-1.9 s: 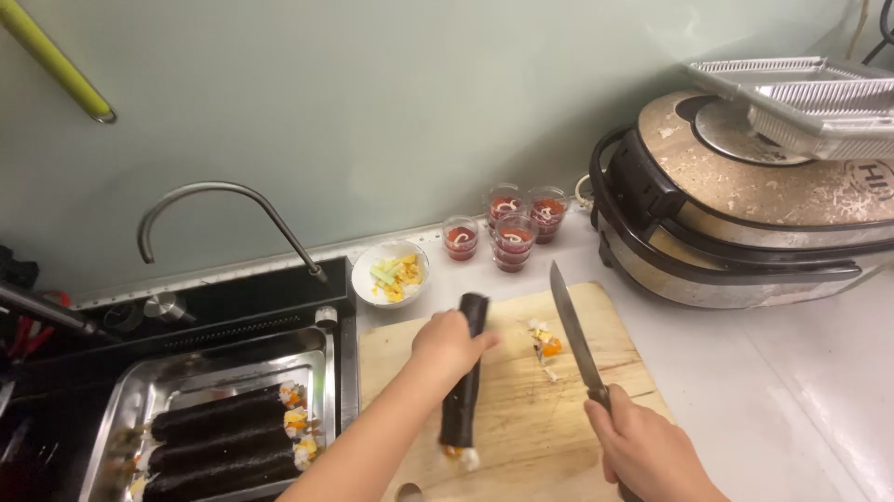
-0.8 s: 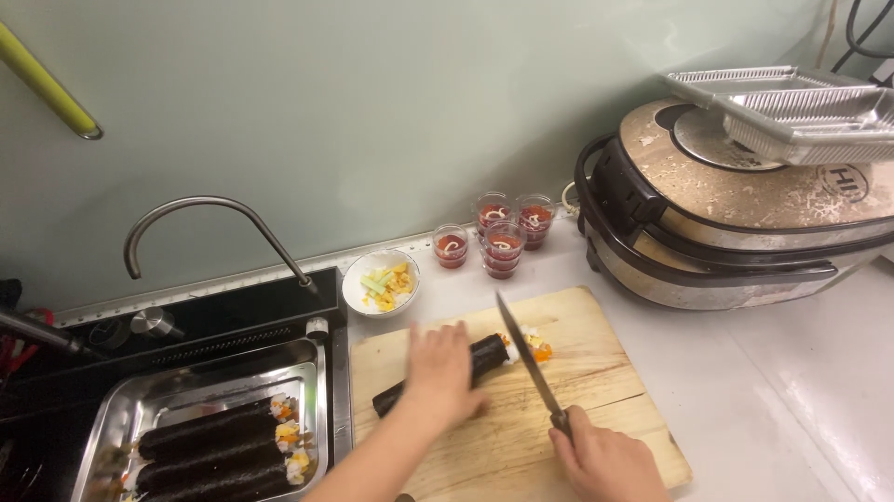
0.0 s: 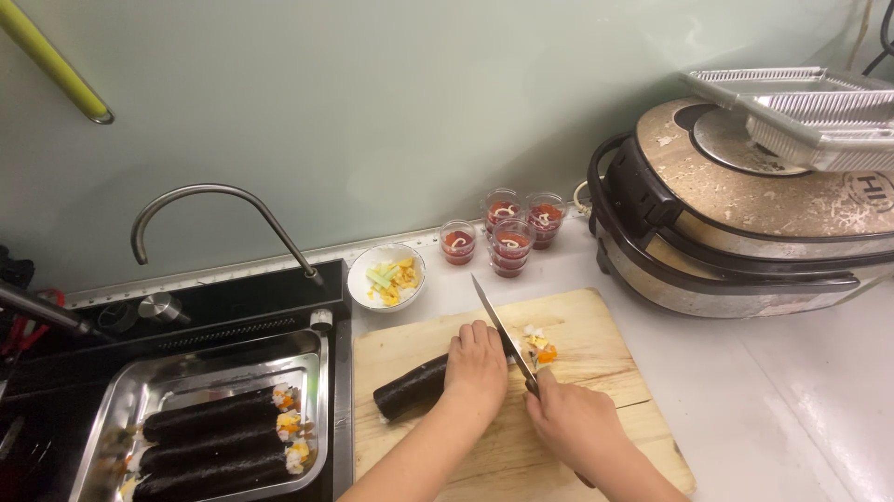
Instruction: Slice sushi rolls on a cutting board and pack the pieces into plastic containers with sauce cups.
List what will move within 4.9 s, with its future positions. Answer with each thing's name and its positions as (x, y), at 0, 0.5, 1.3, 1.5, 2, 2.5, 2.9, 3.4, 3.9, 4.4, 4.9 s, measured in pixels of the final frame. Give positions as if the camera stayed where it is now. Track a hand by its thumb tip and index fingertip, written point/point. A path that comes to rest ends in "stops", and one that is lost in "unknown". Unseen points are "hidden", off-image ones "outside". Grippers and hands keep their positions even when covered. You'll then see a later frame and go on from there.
kitchen knife: (517, 357) (517, 369) (528, 399) (535, 392) (542, 388) (546, 385) (534, 403) (583, 378) (606, 378) (564, 395) (455, 300)
seaweed-wrapped sushi roll: (441, 375) (439, 376) (437, 380) (439, 379) (441, 380) (441, 382) (430, 384) (413, 383) stops
bunch of rice and filling scraps: (541, 349) (541, 349) (541, 349) (541, 349) (541, 349) (541, 349) (541, 349) (541, 349) (541, 349) (530, 347) (408, 259)
left hand: (495, 354)/(484, 336) (494, 356)/(484, 335) (486, 379)/(475, 364) (486, 378)/(476, 365) (478, 410)/(474, 324) (466, 397)/(477, 339) (448, 395)/(471, 339) (483, 340)/(482, 298) (536, 407)/(512, 309) (520, 366)/(518, 321) (407, 283)/(397, 235)
right hand: (531, 397)/(551, 397) (530, 410)/(546, 413) (551, 452)/(572, 450) (562, 445)/(581, 447) (564, 441)/(578, 450) (566, 441)/(583, 444) (555, 457)/(568, 458) (613, 415)/(609, 405) (633, 419)/(634, 396) (588, 440)/(589, 410) (470, 328)/(472, 305)

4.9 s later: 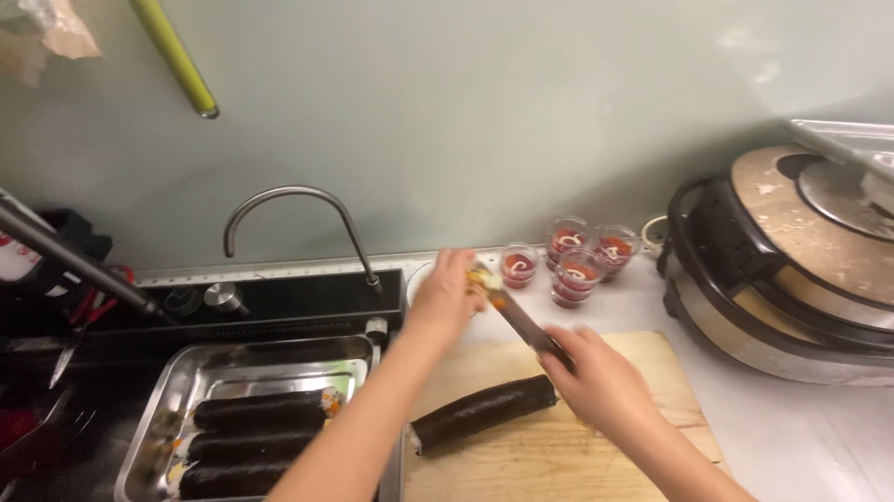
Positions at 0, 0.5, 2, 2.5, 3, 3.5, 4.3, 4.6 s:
kitchen knife: (528, 329) (521, 317) (662, 420) (626, 460) (627, 454) (610, 411) (542, 340) (552, 338)
bunch of rice and filling scraps: (485, 282) (454, 300) stops
left hand: (476, 304)/(471, 255) (433, 300)/(423, 266) (587, 411)/(578, 360) (581, 419)/(576, 351) (578, 419)/(583, 349) (556, 346)/(572, 309) (431, 316)/(449, 276) (436, 331)/(472, 289)
right hand: (544, 361)/(544, 336) (561, 333)/(536, 309) (700, 473)/(697, 445) outside/(651, 497) outside/(654, 485) (632, 461)/(621, 426) (592, 381)/(575, 354) (592, 384)/(578, 356)

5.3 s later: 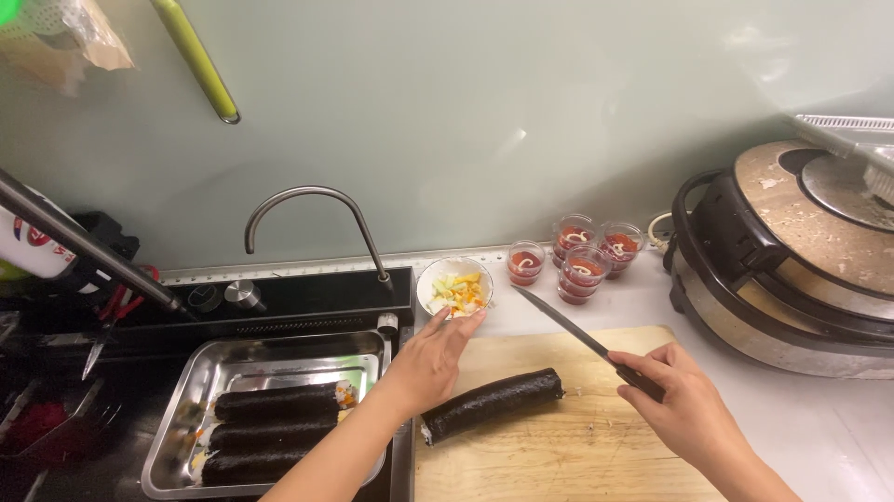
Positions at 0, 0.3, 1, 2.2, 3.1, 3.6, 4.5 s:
kitchen knife: (584, 337) (626, 364) (643, 400) (637, 413) (635, 418) (634, 418) (639, 452)
seaweed-wrapped sushi roll: (492, 402) (492, 402) (492, 402) (554, 390) stops
left hand: (444, 358)/(478, 310) (471, 342)/(473, 299) (517, 372)/(519, 326) (594, 407)/(592, 366) (605, 394)/(589, 366) (600, 389)/(590, 365) (607, 401)/(587, 363)
right hand: (623, 394)/(613, 362) (655, 419)/(653, 390) (673, 455)/(666, 428) (652, 474)/(666, 461) (653, 483)/(669, 489) (653, 483)/(667, 487) outside

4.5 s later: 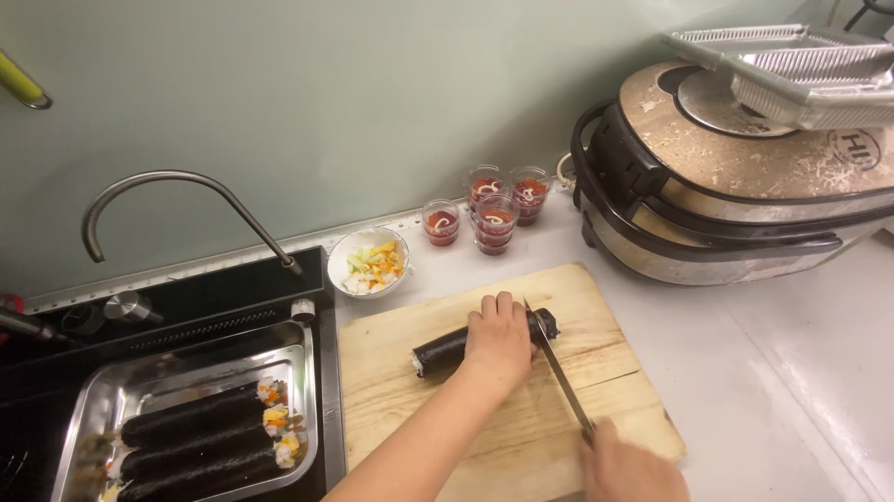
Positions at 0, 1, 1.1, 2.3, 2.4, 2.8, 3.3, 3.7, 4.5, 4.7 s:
kitchen knife: (564, 385) (535, 326) (545, 344) (526, 330) (533, 344) (549, 356) (532, 347) (527, 353) (520, 348) (520, 347)
seaweed-wrapped sushi roll: (481, 342) (478, 340) (478, 340) (470, 344) (468, 344) (468, 348) (461, 341) stops
left hand: (530, 344)/(508, 311) (518, 340)/(503, 311) (521, 342)/(503, 315) (517, 340)/(501, 313) (519, 340)/(500, 312) (518, 353)/(503, 310) (500, 344)/(483, 312) (499, 340)/(486, 310) stops
right hand: (586, 445)/(610, 447) (546, 365)/(560, 381) (558, 393)/(573, 403) (535, 370)/(554, 382) (544, 393)/(562, 398) (565, 404)/(582, 421) (548, 403)/(567, 416) (539, 404)/(557, 416) (527, 398)/(548, 409) (525, 396)/(547, 411)

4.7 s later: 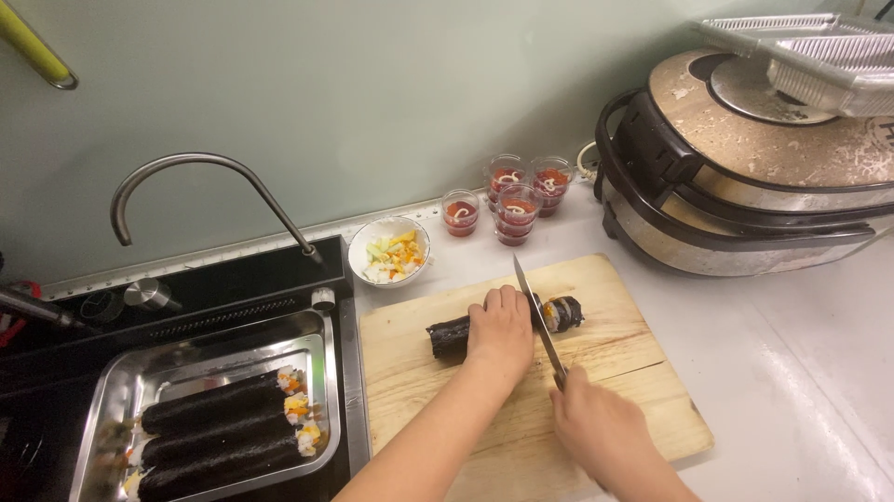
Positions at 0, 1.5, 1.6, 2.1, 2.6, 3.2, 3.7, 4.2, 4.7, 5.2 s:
kitchen knife: (546, 336) (553, 338) (550, 344) (527, 316) (526, 322) (551, 379) (559, 340) (534, 352) (530, 354) (521, 342)
left hand: (521, 326)/(508, 299) (518, 348)/(508, 300) (522, 339)/(501, 310) (521, 333)/(506, 310) (515, 327)/(503, 308) (521, 335)/(497, 306) (511, 364)/(502, 311) (506, 339)/(486, 312) stops
right hand: (553, 385)/(574, 399) (569, 400)/(588, 407) (565, 402)/(586, 409) (540, 370)/(563, 372) (544, 385)/(566, 382) (572, 440)/(591, 435) (575, 394)/(595, 406) (554, 407)/(578, 412) (548, 410)/(567, 417) (536, 391)/(554, 393)

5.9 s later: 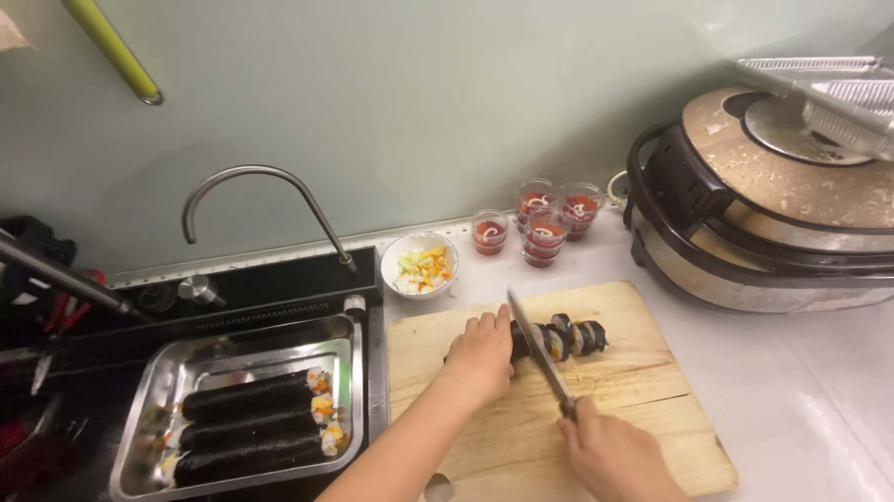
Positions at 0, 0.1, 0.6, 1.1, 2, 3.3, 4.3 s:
kitchen knife: (548, 368) (552, 351) (542, 366) (528, 353) (534, 369) (546, 403) (547, 368)
left hand: (503, 371)/(500, 307) (501, 379)/(496, 310) (502, 368)/(494, 330) (516, 362)/(496, 337) (517, 359)/(494, 328) (517, 368)/(489, 301) (498, 377)/(481, 330)
right hand: (565, 418)/(581, 431) (569, 408)/(583, 426) (557, 425)/(575, 434) (538, 402)/(559, 409) (548, 419)/(568, 431) (564, 469)/(589, 476) (566, 432)/(582, 445)

